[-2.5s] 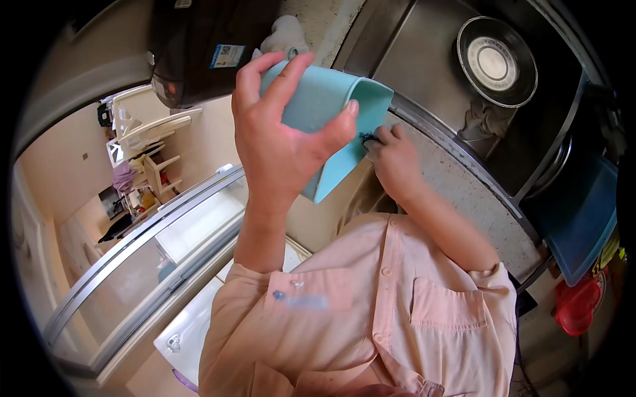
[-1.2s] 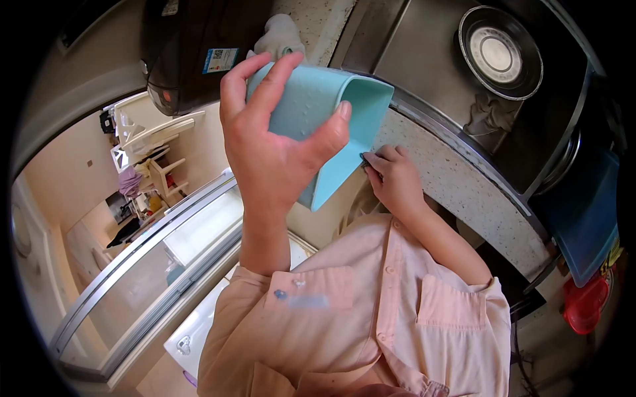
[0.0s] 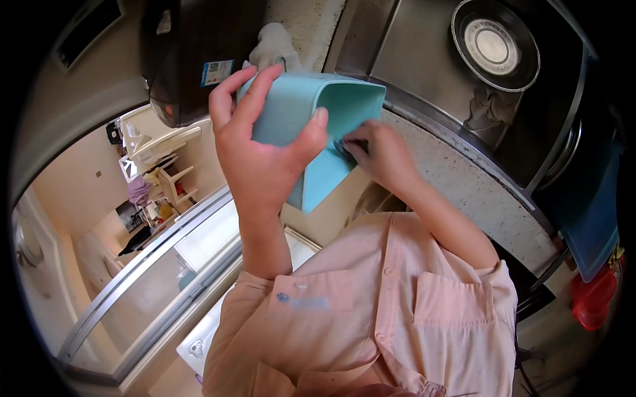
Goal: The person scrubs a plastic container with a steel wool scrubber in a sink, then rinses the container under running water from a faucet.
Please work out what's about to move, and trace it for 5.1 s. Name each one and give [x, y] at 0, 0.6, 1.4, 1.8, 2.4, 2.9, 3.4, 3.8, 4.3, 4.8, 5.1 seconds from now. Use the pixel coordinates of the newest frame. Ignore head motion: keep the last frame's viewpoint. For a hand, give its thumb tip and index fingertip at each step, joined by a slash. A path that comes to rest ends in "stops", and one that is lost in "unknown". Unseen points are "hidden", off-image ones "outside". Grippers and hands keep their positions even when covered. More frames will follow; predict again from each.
mint green plastic container: [318, 134] [331, 131] [330, 136] [333, 132] [332, 125] [320, 128] [314, 130] [297, 139] [373, 83] [427, 13] outside
steel wool scrubber: [344, 147] [315, 149] [318, 131] [296, 152] [305, 145] [332, 92] [336, 129] [430, 123] [492, 131] [506, 52] [476, 43]
left hand: [317, 118]/[280, 71] [316, 110]/[281, 69] [321, 108]/[281, 65] [314, 106]/[277, 67] [308, 97]/[272, 64] [312, 99]/[272, 64] [310, 102]/[263, 66] [300, 155]/[219, 93] [340, 170]/[160, 35] [413, 38]/outside [387, 17]/outside
right hand: [354, 151]/[349, 146] [315, 140]/[312, 142] [317, 134]/[316, 129] [291, 147]/[291, 142] [301, 150]/[305, 143] [331, 107]/[328, 102] [338, 130]/[335, 125] [428, 108]/[430, 105] [502, 118]/[501, 114] [511, 43]/[511, 46] [476, 52]/[478, 40]

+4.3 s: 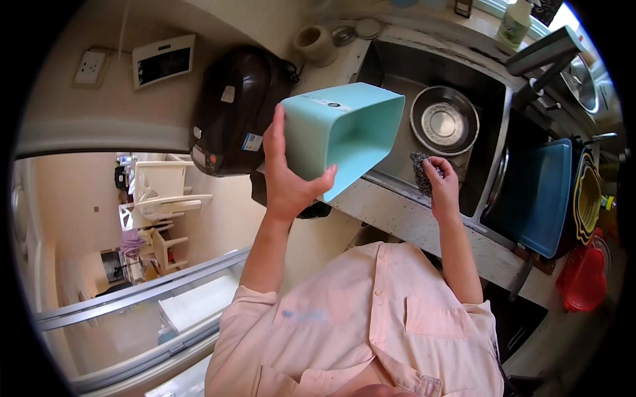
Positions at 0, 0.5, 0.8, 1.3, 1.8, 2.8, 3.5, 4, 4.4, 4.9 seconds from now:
mint green plastic container: [341, 136] [374, 111] [368, 103] [379, 101] [394, 94] [374, 128] [372, 126] [351, 126] [329, 126] [337, 132]
steel wool scrubber: [422, 172] [451, 125] [430, 125] [387, 107] [421, 115] [437, 115] [366, 84] [372, 82] [411, 92] [416, 109]
left hand: [331, 168]/[281, 108] [367, 125]/[327, 90] [358, 116]/[322, 90] [372, 111]/[335, 81] [385, 138]/[372, 78] [338, 110]/[352, 120] [336, 108]/[351, 116] [312, 139]/[327, 132] [286, 136]/[303, 126] [299, 140]/[312, 136]
right hand: [426, 161]/[427, 160] [453, 117]/[454, 119] [430, 132]/[431, 122] [379, 122]/[375, 110] [416, 117]/[412, 104] [435, 112]/[437, 111] [366, 87]/[373, 79] [363, 83]/[372, 80] [402, 90]/[407, 84] [420, 96]/[423, 88]

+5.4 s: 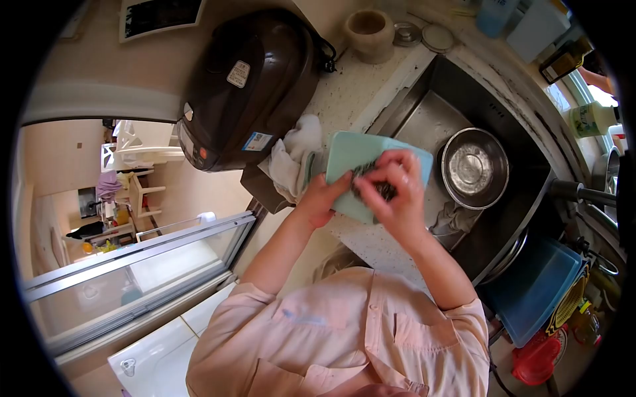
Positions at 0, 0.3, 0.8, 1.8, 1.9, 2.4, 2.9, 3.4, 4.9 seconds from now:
mint green plastic container: [376, 174] [383, 174] [392, 175] [396, 170] [397, 166] [398, 164] [384, 168] [424, 175] [381, 164]
steel wool scrubber: [371, 183] [367, 181] [366, 173] [474, 176] [471, 161] [389, 169] [474, 178] [404, 187] [487, 200]
left hand: [346, 168]/[357, 164] [345, 165]/[359, 164] [351, 163]/[367, 161] [359, 156]/[369, 159] [361, 153]/[372, 155] [368, 160]/[376, 159] [366, 173]/[370, 164] [386, 150]/[411, 169] [344, 167]/[348, 152]
right hand: [363, 183]/[375, 176] [360, 183]/[373, 179] [365, 180]/[370, 176] [467, 172]/[473, 167] [465, 160]/[468, 154] [386, 167]/[392, 165] [470, 159]/[476, 155] [398, 198]/[400, 184] [479, 196]/[486, 197]

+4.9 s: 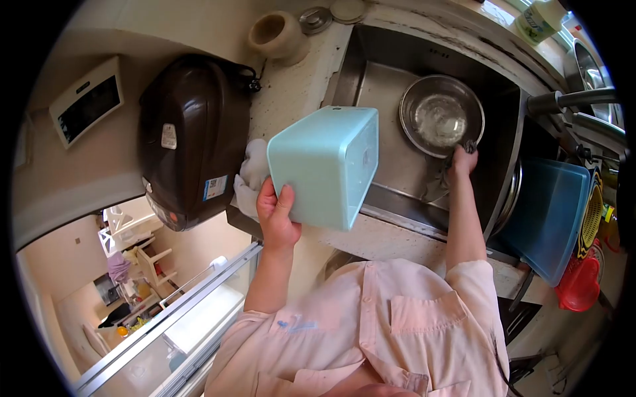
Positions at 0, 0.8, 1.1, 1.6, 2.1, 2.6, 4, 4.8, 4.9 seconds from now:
mint green plastic container: [324, 166] [330, 175] [381, 168] [438, 152] [460, 149] [451, 140] [454, 118] [460, 142] [459, 142]
steel wool scrubber: [468, 147] [486, 149] [465, 169] hidden hidden hidden hidden hidden hidden
stainless steel bowl: [441, 116] [444, 135] [434, 145] [462, 123] stops
left hand: [286, 186]/[287, 168] [312, 201]/[309, 186] [386, 229]/[392, 220] [415, 210]/[427, 194] [436, 180]/[430, 151] [434, 177]/[430, 150] [440, 117]/[427, 120] [474, 122]/[464, 110] [477, 115]/[468, 107]
right hand: [458, 146]/[466, 144] [474, 154]/[482, 146] [453, 171]/[469, 167] [453, 176]/[458, 150] [582, 144]/[600, 147] [574, 116]/[575, 110] [471, 134]/[469, 126] [463, 162]/[458, 164] [460, 161]/[454, 162]

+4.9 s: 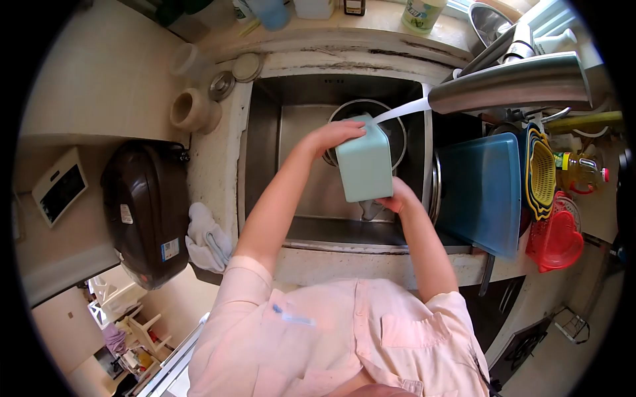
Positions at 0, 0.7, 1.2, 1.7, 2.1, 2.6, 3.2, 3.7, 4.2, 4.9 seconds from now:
mint green plastic container: [364, 159] [376, 142] [373, 141] [381, 128] [347, 134] [323, 153] stops
left hand: [366, 131]/[364, 124] [341, 130]/[339, 136] [328, 128]/[345, 130] [332, 129]/[342, 131] [303, 149]/[314, 146] [273, 168]/[279, 161] [272, 168]/[280, 162] [270, 166]/[278, 160] [266, 162]/[279, 157] [271, 152]/[282, 149]
right hand: [373, 175]/[369, 178] [399, 143]/[387, 138] [423, 159]/[411, 149] [411, 138]/[408, 125] [390, 137]/[383, 128] [375, 153]/[372, 146] [377, 155]/[372, 148] [365, 142]/[374, 127] [359, 136]/[361, 125] [363, 134]/[364, 127]

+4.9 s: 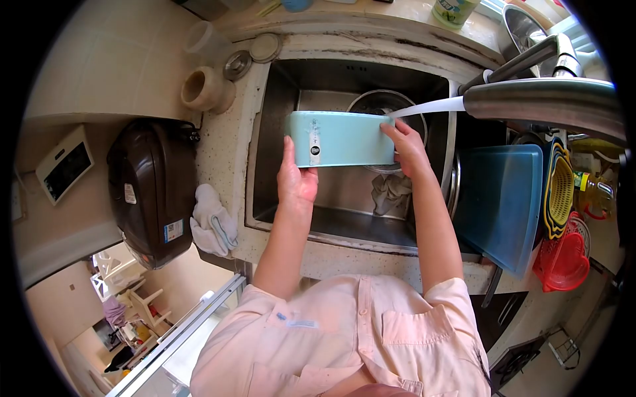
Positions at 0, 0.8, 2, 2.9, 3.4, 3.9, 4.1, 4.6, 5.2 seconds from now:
mint green plastic container: [340, 139] [352, 120] [388, 143] [372, 164] [339, 156] [349, 175] [347, 173] [380, 170] [336, 214]
metal faucet lever: hidden hidden [522, 120] [512, 106] stops
left hand: [284, 138]/[297, 135] [316, 120]/[324, 117] [405, 174]/[403, 169] [361, 219]/[363, 216] [318, 201]/[302, 175] [325, 220]/[324, 203] [324, 205]/[318, 185] [295, 250]/[286, 228] [273, 226]/[281, 193]
right hand: [384, 126]/[385, 120] [405, 112]/[400, 106] [517, 108]/[521, 104] [421, 164]/[444, 140] [357, 182]/[376, 147] [367, 185]/[381, 167] [367, 175]/[362, 175] [393, 181]/[358, 163] [339, 237]/[328, 237]

